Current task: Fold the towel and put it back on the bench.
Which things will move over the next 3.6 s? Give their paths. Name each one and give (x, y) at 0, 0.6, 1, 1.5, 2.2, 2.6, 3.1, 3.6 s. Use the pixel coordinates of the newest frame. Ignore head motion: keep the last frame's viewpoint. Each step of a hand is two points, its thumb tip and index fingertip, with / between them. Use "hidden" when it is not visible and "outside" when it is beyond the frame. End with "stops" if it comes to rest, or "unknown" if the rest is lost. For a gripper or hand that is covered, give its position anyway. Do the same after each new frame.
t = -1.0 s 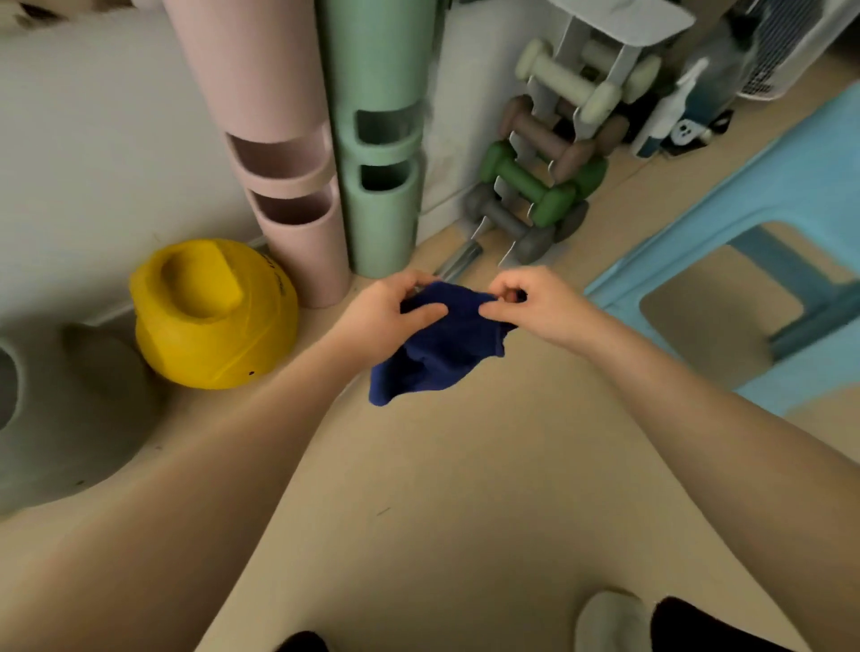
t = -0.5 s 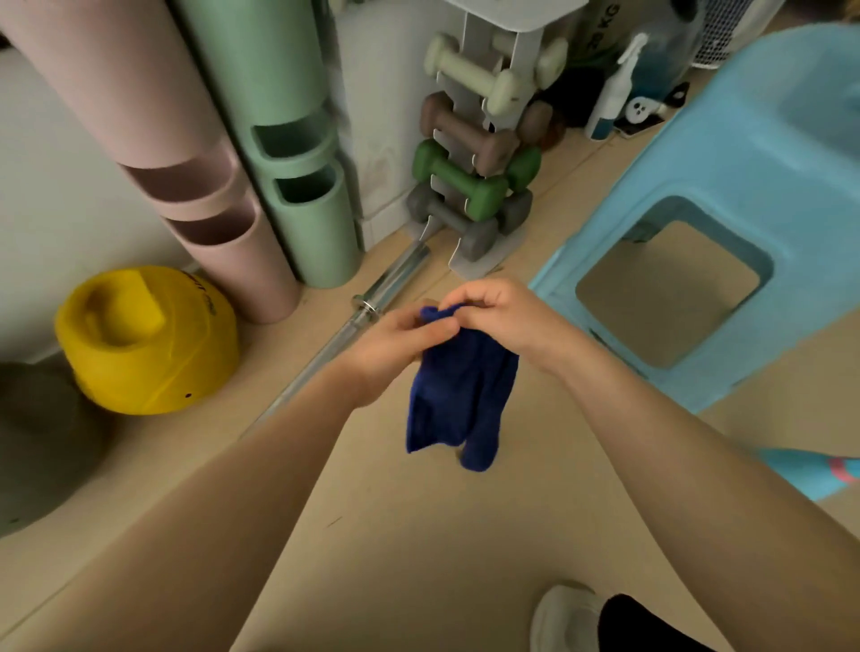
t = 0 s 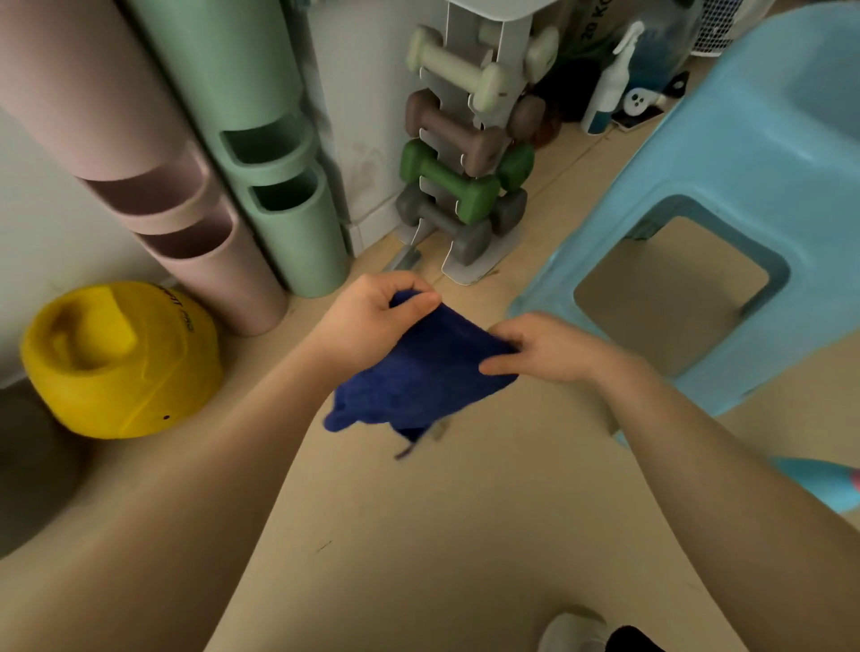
dark blue towel: (423, 367) (510, 257) (684, 13) hidden outside outside outside outside
left hand: (431, 288)/(437, 305) (480, 246)/(472, 260) (671, 112)/(593, 98) unknown
right hand: (473, 361)/(487, 359) (534, 237)/(509, 254) outside unknown

